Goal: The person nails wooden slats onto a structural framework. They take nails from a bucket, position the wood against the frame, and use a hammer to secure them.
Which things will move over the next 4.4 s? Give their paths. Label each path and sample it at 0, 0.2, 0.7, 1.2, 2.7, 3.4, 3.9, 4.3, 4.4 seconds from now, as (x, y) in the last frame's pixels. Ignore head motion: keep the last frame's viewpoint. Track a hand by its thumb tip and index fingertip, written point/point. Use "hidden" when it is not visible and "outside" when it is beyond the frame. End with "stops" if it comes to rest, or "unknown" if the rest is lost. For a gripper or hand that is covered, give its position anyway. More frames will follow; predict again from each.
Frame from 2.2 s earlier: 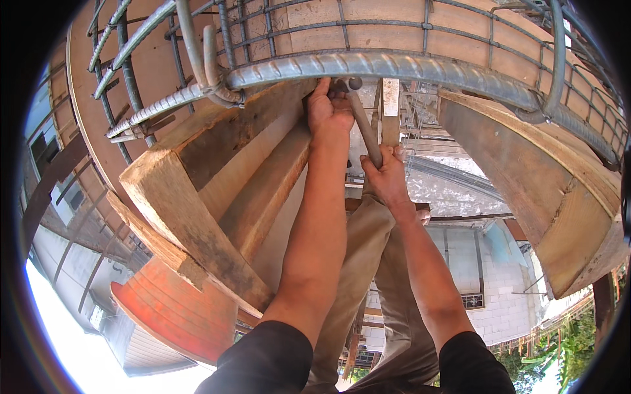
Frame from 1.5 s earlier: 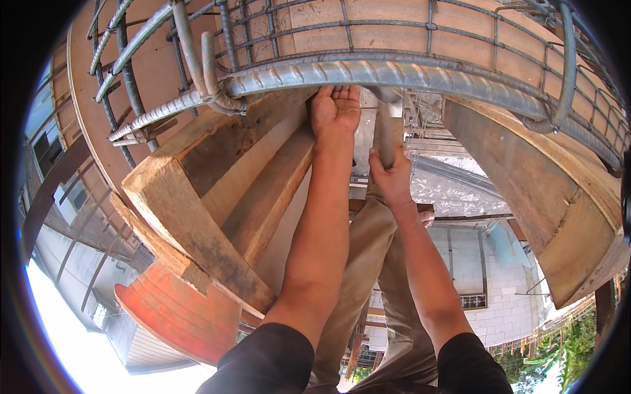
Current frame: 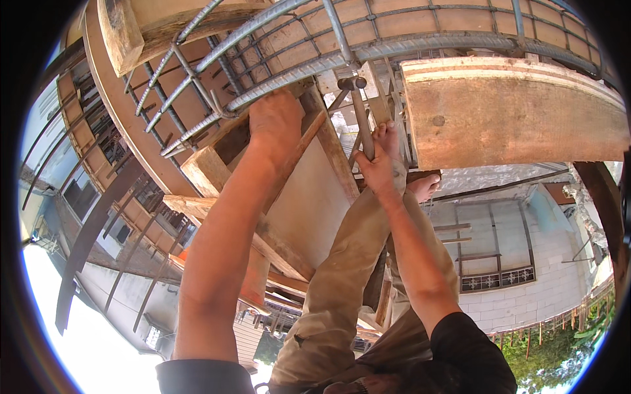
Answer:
wooden-handled hammer: (362, 116) (360, 117) (351, 114) (342, 113) (357, 102) (344, 125) (350, 116) (348, 102) (344, 112)
left hand: (287, 114)/(282, 98) (289, 108)/(287, 94) (291, 104)/(290, 97) (295, 100)/(294, 99) (299, 99)/(297, 97) (290, 105)/(288, 102) (290, 102)/(288, 97) stops
right hand: (356, 151)/(362, 138) (357, 150)/(361, 141) (350, 142)/(358, 141) (343, 136)/(350, 137) (354, 136)/(359, 137) (341, 127)/(333, 142) (344, 147)/(354, 146) (343, 137)/(349, 135) (342, 143)/(348, 141)

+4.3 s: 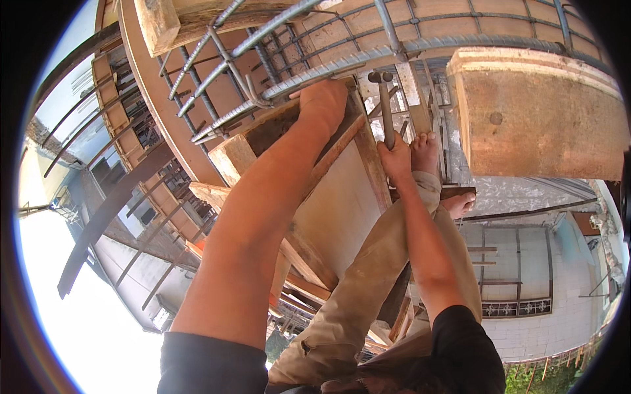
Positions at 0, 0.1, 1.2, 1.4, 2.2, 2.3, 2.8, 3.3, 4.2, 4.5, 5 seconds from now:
wooden-handled hammer: (385, 108) (382, 118) (381, 111) (389, 135) (374, 121) (382, 124) (386, 125) (399, 141) (371, 125) (401, 149) (386, 120)
left hand: (327, 102)/(324, 96) (323, 104)/(320, 99) (329, 101)/(328, 95) (326, 105)/(323, 99) (328, 103)/(328, 101) (326, 105)/(324, 100) (333, 101)/(331, 95) (344, 99)/(338, 84) (351, 107)/(337, 79) (333, 106)/(330, 98) (340, 102)/(337, 97)
right hand: (379, 144)/(385, 143) (378, 149)/(384, 149) (377, 151)/(381, 154) (369, 154)/(378, 158) (378, 150)/(386, 150) (377, 149)/(385, 148) (379, 148)/(384, 149) (389, 167)/(392, 161) (370, 148)/(376, 150) (376, 154)/(384, 153) (383, 147)/(390, 150)

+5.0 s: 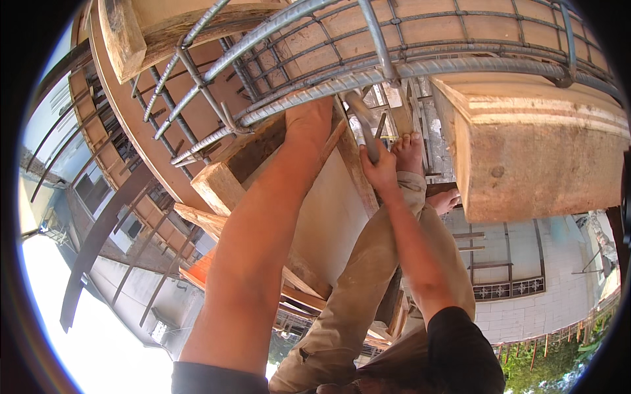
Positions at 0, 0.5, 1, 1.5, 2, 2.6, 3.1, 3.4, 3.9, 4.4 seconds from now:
wooden-handled hammer: (366, 128) (361, 135) (377, 145) (384, 151) (355, 125) (387, 165) (345, 137) (387, 160) (357, 132) (376, 147)
left hand: (319, 114)/(315, 109) (316, 117)/(313, 104) (315, 121)/(312, 101) (313, 113)/(313, 95) (319, 121)/(320, 100) (313, 119)/(311, 112) (315, 127)/(317, 107) (322, 118)/(318, 105) (316, 121)/(321, 102) (320, 115)/(316, 107)
right hand: (365, 155)/(371, 157) (358, 155)/(363, 158) (360, 157)/(364, 160) (361, 160)/(367, 161) (357, 151)/(364, 154) stops

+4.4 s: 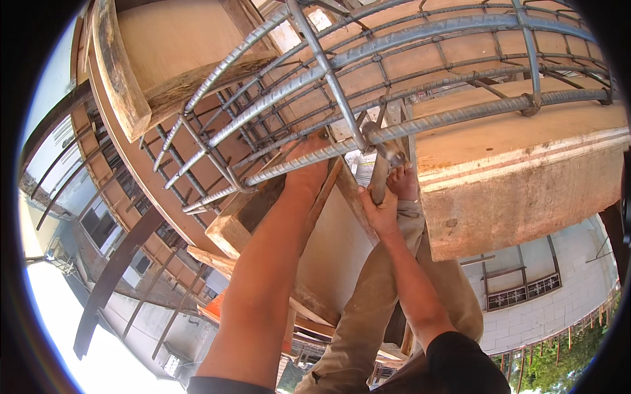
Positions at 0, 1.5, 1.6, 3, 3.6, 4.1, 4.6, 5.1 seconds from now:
wooden-handled hammer: (380, 169) (406, 198) (389, 173) (368, 169) (383, 152) (404, 156) (358, 165) (382, 155)
left hand: (323, 143)/(319, 135) (305, 150)/(304, 146) (307, 148)/(306, 144) (307, 151)/(305, 147) (308, 143)/(306, 139) (306, 147)/(304, 146) (305, 145)/(307, 145) (303, 146)/(302, 146)
right hand: (361, 178)/(367, 181) (367, 180)/(370, 185) (368, 176)/(370, 180) (355, 180)/(358, 186) (368, 164)/(373, 166) (388, 155)/(389, 163) (351, 176)/(357, 179) (369, 172)/(375, 173)

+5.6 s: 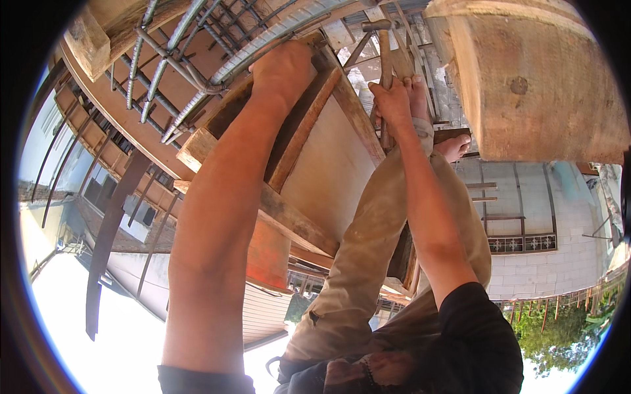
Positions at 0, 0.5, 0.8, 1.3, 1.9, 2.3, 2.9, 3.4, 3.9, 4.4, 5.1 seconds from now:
wooden-handled hammer: (385, 71) (370, 61) (379, 49) (373, 47) (378, 70) (373, 124) (377, 83) (348, 84) (369, 89) (359, 83) (353, 91)
left hand: (294, 62)/(293, 64) (300, 61)/(297, 62) (305, 63)/(300, 62) (305, 61)/(304, 62) (295, 58)/(296, 55) (295, 51)/(293, 41) (286, 57)/(296, 38) (279, 61)/(289, 43) (289, 60)/(300, 39) (294, 58)/(303, 38) (264, 60)/(273, 43)
right hand: (368, 86)/(373, 90) (368, 78)/(378, 77) (391, 77)/(397, 68) (384, 73)/(389, 65) (359, 84)/(368, 87) (364, 85)/(365, 80) (363, 88)/(367, 86) (342, 98)/(345, 94) (353, 98)/(360, 99) (358, 73)/(345, 80) (356, 81)/(341, 87)

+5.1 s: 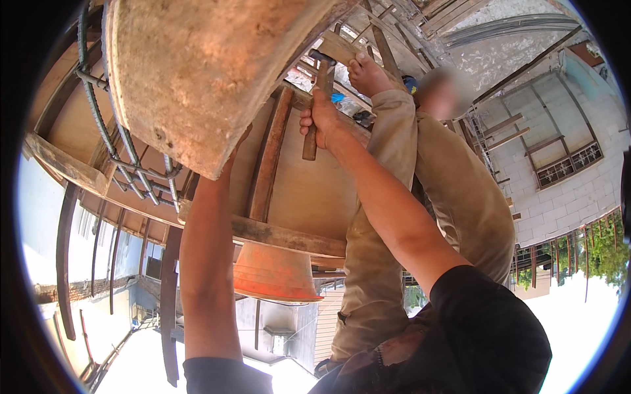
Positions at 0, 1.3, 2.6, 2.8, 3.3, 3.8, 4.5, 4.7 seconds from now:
wooden-handled hammer: (318, 98) (325, 92) (357, 64) (387, 119) (382, 162) hidden hidden hidden
left hand: (231, 111)/(231, 95) (249, 100)/(252, 80) (338, 125)/(334, 108) (275, 182)/(233, 166) (222, 155)/(189, 146) (212, 156)/(193, 149) (205, 164)/(194, 154) (200, 167)/(204, 162)
right hand: (316, 88)/(307, 100) (323, 84)/(321, 97) (374, 134)/(375, 115) (405, 167)/(406, 140) (401, 211)/(397, 167) unknown

